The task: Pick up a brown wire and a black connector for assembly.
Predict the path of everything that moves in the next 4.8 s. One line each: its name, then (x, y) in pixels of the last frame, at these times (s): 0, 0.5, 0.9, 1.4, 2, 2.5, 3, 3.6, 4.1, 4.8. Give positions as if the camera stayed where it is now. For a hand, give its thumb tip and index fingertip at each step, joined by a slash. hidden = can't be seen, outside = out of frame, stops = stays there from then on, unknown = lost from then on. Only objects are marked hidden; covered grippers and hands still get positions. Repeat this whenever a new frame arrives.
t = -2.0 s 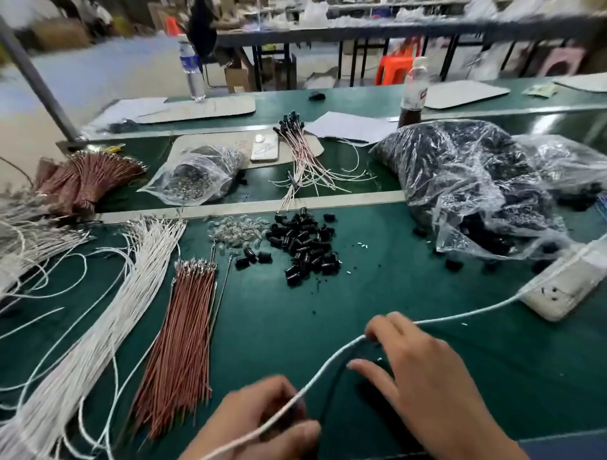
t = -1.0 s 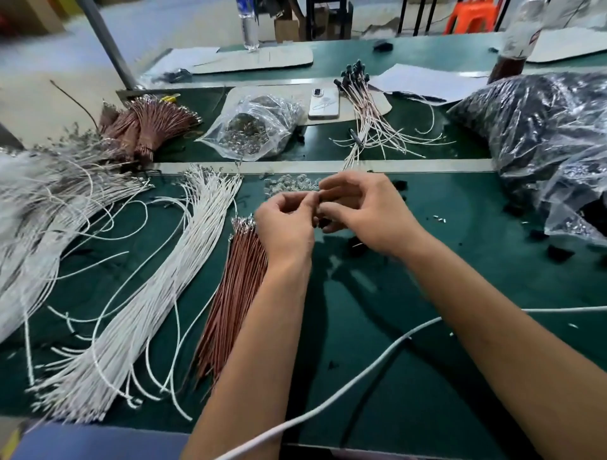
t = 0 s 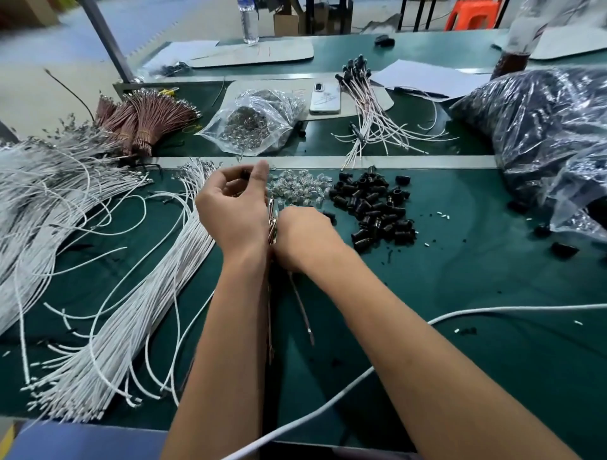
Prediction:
brown wire: (295, 289) (440, 164) (454, 172) (457, 177) (464, 176) (463, 177) (460, 184) (440, 135) (341, 141) (384, 237)
black connector: (247, 175) (374, 207) (379, 202) (362, 199) (378, 196) (378, 201) (385, 197) (393, 201) (377, 190) (369, 186)
left hand: (262, 162)/(255, 174) (392, 209)/(375, 212) (385, 204)/(374, 205) (375, 204)/(369, 194) (375, 201)/(374, 193) (378, 207)/(377, 195) (383, 207)/(379, 193) (402, 214)/(385, 211) (380, 186)/(374, 175) (380, 191)/(370, 182)
right hand: (279, 239)/(287, 246) (441, 162)/(446, 159) (410, 189)/(404, 192) (410, 188)/(416, 185) (410, 190)/(423, 185) (408, 192)/(422, 188) (401, 196)/(413, 195) (396, 192)/(390, 194) (378, 215)/(381, 217) (372, 241)/(383, 250)

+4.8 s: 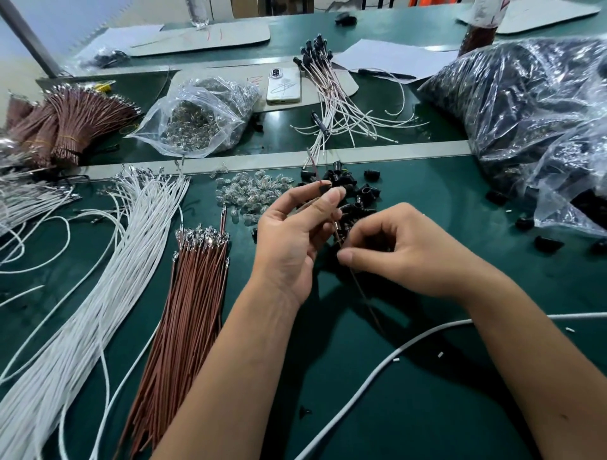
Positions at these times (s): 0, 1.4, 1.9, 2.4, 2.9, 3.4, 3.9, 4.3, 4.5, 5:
brown wire: (347, 261) (372, 270) (374, 271) (370, 272) (368, 277) (365, 279) (364, 281) (365, 283) stops
black connector: (329, 192) (342, 199) (343, 202) (344, 195) (341, 190) (337, 189) (335, 187) (333, 187) (333, 188) (343, 191)
left hand: (342, 198)/(331, 186) (338, 198)/(344, 194) (340, 205)/(346, 191) (344, 206)/(349, 191) (339, 204)/(347, 188) (335, 200)/(344, 187) (332, 199)/(342, 187) (331, 198)/(341, 186) (330, 199)/(339, 186) (342, 202)/(347, 187)
right hand: (339, 254)/(352, 265) (345, 223)/(350, 234) (349, 221)/(355, 235) (346, 227)/(357, 236) (344, 234)/(356, 241) (342, 237)/(354, 246) (341, 238)/(353, 248) (340, 242)/(352, 250) (341, 242)/(355, 251) (345, 221)/(347, 225)

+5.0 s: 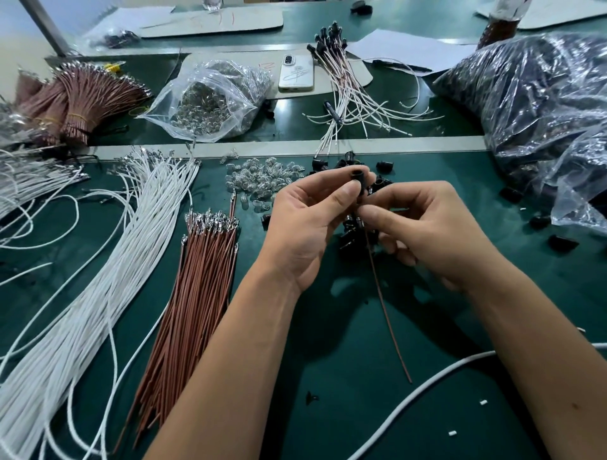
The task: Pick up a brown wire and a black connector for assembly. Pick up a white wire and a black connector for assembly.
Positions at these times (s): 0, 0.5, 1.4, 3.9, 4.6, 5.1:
brown wire: (376, 277) (379, 277) (385, 276) hidden hidden (337, 275)
black connector: (358, 179) (366, 185) (367, 188) (315, 167) (378, 205) (340, 158)
white wire: hidden hidden hidden (444, 76) (409, 142) (347, 139)
left hand: (357, 191)/(362, 176) (377, 206)/(373, 177) (373, 209)/(367, 188) (325, 169)/(316, 157) (378, 211)/(374, 201) (348, 170)/(343, 163)
right hand: (358, 211)/(360, 215) (366, 204)/(368, 209) (361, 207)/(374, 222) (525, 28)/(545, 23) (423, 92)/(424, 97) (348, 198)/(344, 209)

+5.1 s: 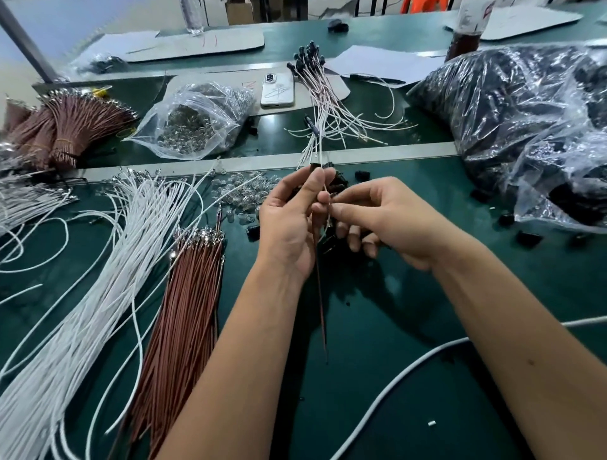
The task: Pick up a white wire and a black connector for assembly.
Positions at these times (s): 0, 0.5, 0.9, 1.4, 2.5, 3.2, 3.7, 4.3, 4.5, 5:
brown wire: (320, 280) (317, 273) (286, 309) (290, 305) (287, 293) (299, 283) (308, 276) (317, 288) (320, 302) (342, 306)
black connector: (316, 170) (310, 171) (351, 217) (337, 213) (334, 214) (342, 217) (348, 216) (352, 215) (350, 216) (331, 202)
white wire: (321, 152) (336, 153) (396, 123) (366, 145) (389, 125) (369, 126) (365, 133) (337, 142) (332, 159) (316, 170)
left hand: (324, 180)/(319, 175) (318, 179)/(309, 175) (354, 226)/(347, 218) (338, 208)/(333, 201) (342, 227)/(336, 210) (347, 229)/(343, 213) (354, 228)/(346, 216) (358, 229)/(344, 213) (360, 229)/(346, 210) (354, 215)/(332, 197)
right hand: (325, 206)/(323, 217) (342, 202)/(346, 213) (392, 159)/(388, 172) (358, 187)/(358, 196) (372, 164)/(362, 191) (357, 176)/(352, 200) (343, 195)/(360, 208) (351, 186)/(341, 191) (342, 197)/(341, 209) (348, 187)/(343, 210)

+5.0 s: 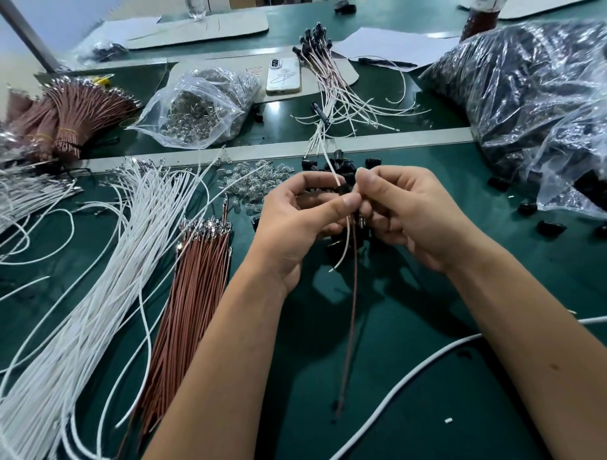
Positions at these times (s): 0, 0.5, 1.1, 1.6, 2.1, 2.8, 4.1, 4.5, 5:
brown wire: (355, 299) (385, 284) (377, 290) (377, 292) (377, 292) (372, 288) (379, 273) (386, 271) (388, 273)
black connector: (343, 191) (330, 182) (337, 181) (329, 177) (325, 177) (342, 184) (348, 180) (353, 180) (358, 182)
white wire: (327, 156) (316, 161) (343, 215) (362, 294) (367, 316) (335, 331) (335, 330) (322, 331) (289, 341)
left hand: (368, 204)/(343, 186) (349, 189)/(329, 185) (354, 189)/(335, 185) (347, 182)/(328, 180) (344, 184)/(323, 180) (357, 196)/(337, 186) (365, 199)/(352, 181) (368, 200)/(353, 184) (374, 205)/(353, 190)
right hand: (361, 174)/(356, 199) (332, 219)/(346, 223) (340, 235)/(344, 254) (348, 285)/(355, 289) (344, 281)/(350, 289) (342, 223)/(339, 229) (348, 203)/(346, 211) (346, 202)/(342, 201) (343, 208)/(349, 210)

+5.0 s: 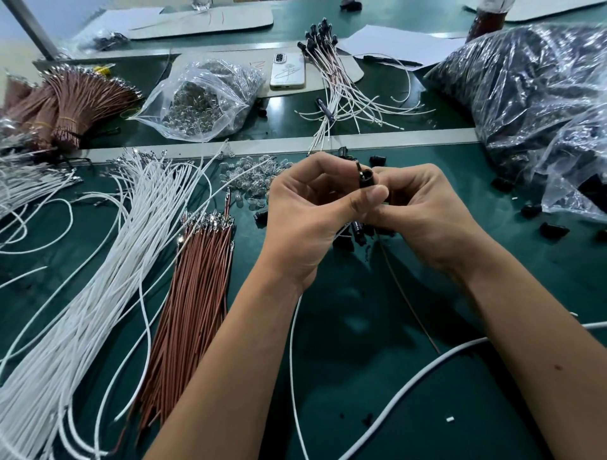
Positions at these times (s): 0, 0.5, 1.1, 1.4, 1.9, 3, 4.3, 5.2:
brown wire: (393, 270) (402, 270) (395, 258) (395, 259) (398, 258) (427, 268) (415, 252) (416, 255)
black connector: (366, 178) (367, 177) (372, 180) (375, 185) (375, 189) (352, 164) (369, 177) (372, 183)
white wire: (291, 337) (288, 338) (291, 333) (281, 368) (280, 368) (288, 327) (302, 328) (290, 337)
left hand: (381, 201)/(360, 186) (381, 200)/(371, 180) (382, 206)/(372, 183) (386, 210)/(378, 186) (387, 212)/(380, 188) (359, 184)/(351, 170) (379, 198)/(367, 170) (382, 204)/(370, 170)
right hand: (349, 204)/(353, 207) (348, 206)/(347, 198) (354, 197)/(368, 197) (355, 204)/(366, 205) (355, 207)/(363, 197) (359, 194)/(358, 191) (364, 191)/(363, 182) (361, 201)/(367, 189)

